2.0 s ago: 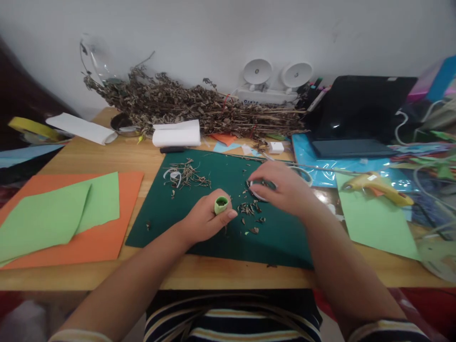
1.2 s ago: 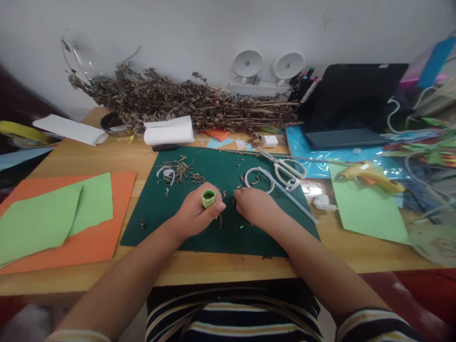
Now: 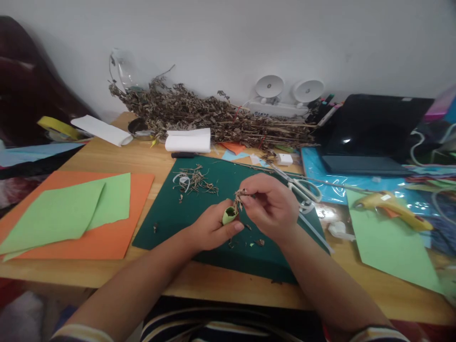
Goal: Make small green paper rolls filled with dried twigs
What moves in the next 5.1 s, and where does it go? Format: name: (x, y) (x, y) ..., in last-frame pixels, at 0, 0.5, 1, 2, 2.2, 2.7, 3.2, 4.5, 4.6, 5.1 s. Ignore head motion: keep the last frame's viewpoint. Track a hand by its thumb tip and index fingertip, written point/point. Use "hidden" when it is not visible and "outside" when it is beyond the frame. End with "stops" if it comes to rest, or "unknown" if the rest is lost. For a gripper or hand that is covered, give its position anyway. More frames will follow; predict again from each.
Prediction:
pinch of dried twig pieces: (238, 201) (230, 212) (230, 214) (230, 215) (229, 212) (230, 217) (230, 214) hidden hidden hidden
left hand: (241, 225)/(233, 228) (241, 226)/(233, 228) (241, 227)/(233, 228) (243, 228)/(235, 230) (243, 228)/(234, 229) (241, 230)/(237, 228) (242, 229)/(238, 228) (244, 228)/(238, 227) (244, 228)/(235, 227) (245, 229)/(244, 222)
right hand: (242, 197)/(243, 200) (237, 211)/(235, 214) (237, 223)/(234, 223) (233, 217)/(233, 218) (235, 217)/(236, 219) (239, 241)/(232, 229) (243, 233)/(232, 225) (241, 223)/(230, 219) (242, 223)/(233, 221) (243, 220)/(230, 218)

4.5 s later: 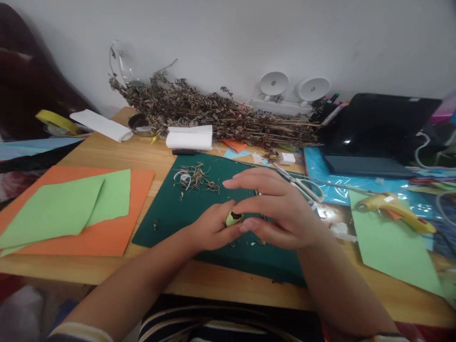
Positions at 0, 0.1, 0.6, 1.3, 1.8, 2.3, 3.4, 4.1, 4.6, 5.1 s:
right hand: (246, 222)/(234, 218) (247, 222)/(237, 220) (247, 220)/(234, 217) (242, 225)/(233, 221) (252, 232)/(241, 223) (234, 236)/(229, 222) (249, 247)/(234, 233) (276, 243)/(242, 220) (278, 223)/(276, 213) (266, 236)/(268, 235)

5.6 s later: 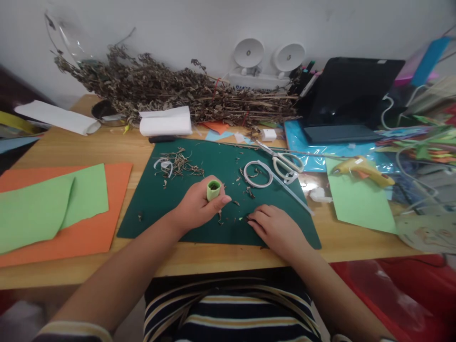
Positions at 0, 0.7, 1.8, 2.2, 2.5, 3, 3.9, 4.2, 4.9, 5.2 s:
small green paper roll: (213, 191) (213, 192) (213, 195) (211, 197) (210, 196) (211, 199) (211, 196) (203, 188) (188, 173) (196, 179)
small dried leaf bit: hidden (227, 180) (213, 188) hidden hidden hidden hidden hidden hidden hidden
right hand: (251, 221)/(251, 221) (236, 170)/(233, 174) (229, 205)/(218, 187) (225, 203)/(214, 195) (216, 208)/(212, 196) (224, 213)/(216, 195) (216, 210)/(217, 198) (209, 220)/(211, 205) (215, 197)/(216, 195) (216, 191)/(217, 193)

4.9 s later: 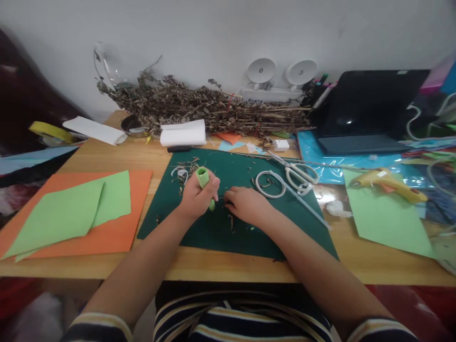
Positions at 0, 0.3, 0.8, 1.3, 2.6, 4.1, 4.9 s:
small green paper roll: (204, 181) (212, 187) (225, 202) (223, 204) (223, 203) (208, 194) (209, 191)
left hand: (215, 179)/(212, 186) (224, 191)/(219, 196) (240, 209)/(230, 217) (236, 209)/(234, 209) (238, 211)/(231, 212) (220, 192)/(218, 199) (223, 191)/(220, 200)
right hand: (227, 205)/(228, 204) (229, 200)/(230, 201) (240, 198)/(237, 199) (229, 209)/(226, 208) (236, 209)/(227, 205) (233, 215)/(233, 207) (234, 219)/(235, 219)

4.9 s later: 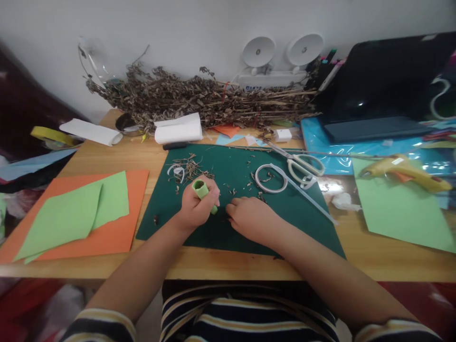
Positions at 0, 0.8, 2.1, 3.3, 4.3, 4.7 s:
small green paper roll: (202, 191) (220, 214) (209, 192) (211, 195) (213, 194) (217, 209)
short dried twig: hidden (238, 199) (233, 188) (239, 194) (236, 197) (229, 201)
left hand: (216, 191)/(214, 199) (236, 217)/(233, 221) (227, 194)/(225, 199) (230, 199)/(234, 198) (233, 203)/(234, 208) (240, 214)/(233, 217)
right hand: (233, 217)/(234, 216) (245, 193)/(247, 195) (235, 202)/(233, 189) (236, 200)/(241, 204) (242, 202)/(237, 205) (218, 200)/(211, 204)

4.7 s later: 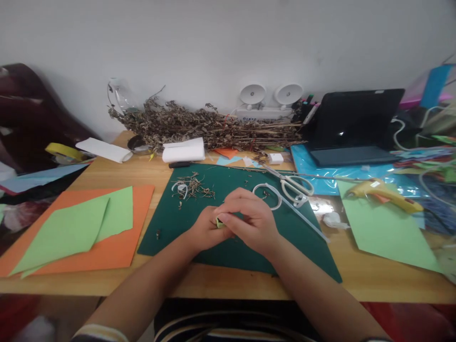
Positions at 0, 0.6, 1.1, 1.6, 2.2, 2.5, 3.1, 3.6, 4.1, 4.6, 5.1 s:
small green paper roll: (219, 222) (223, 220) (217, 220) (221, 218) (218, 216) (219, 217) (220, 218) (220, 215) (201, 204) (210, 209) (213, 211)
short dried twig: (231, 213) (222, 218) hidden hidden hidden hidden hidden hidden hidden hidden hidden
small dried sprig: hidden hidden hidden hidden hidden hidden (269, 185) (220, 204) (221, 203) (216, 202) hidden
left hand: (240, 227)/(233, 230) (239, 227)/(237, 234) (235, 226)/(231, 234) (238, 223)/(229, 236) (237, 221)/(229, 233) (237, 222)/(231, 234) (236, 220)/(230, 235) (235, 220)/(226, 233) (217, 201)/(218, 209) (223, 204)/(222, 191) (226, 205)/(223, 208)
right hand: (222, 212)/(216, 215) (233, 227)/(220, 208) (219, 231)/(217, 224) (308, 179)/(272, 179) (266, 197)/(268, 194) (262, 196)/(267, 195) (275, 187)/(271, 187) (219, 205)/(222, 202) (224, 194)/(228, 193) (222, 196)/(225, 195) (245, 166)/(242, 170)

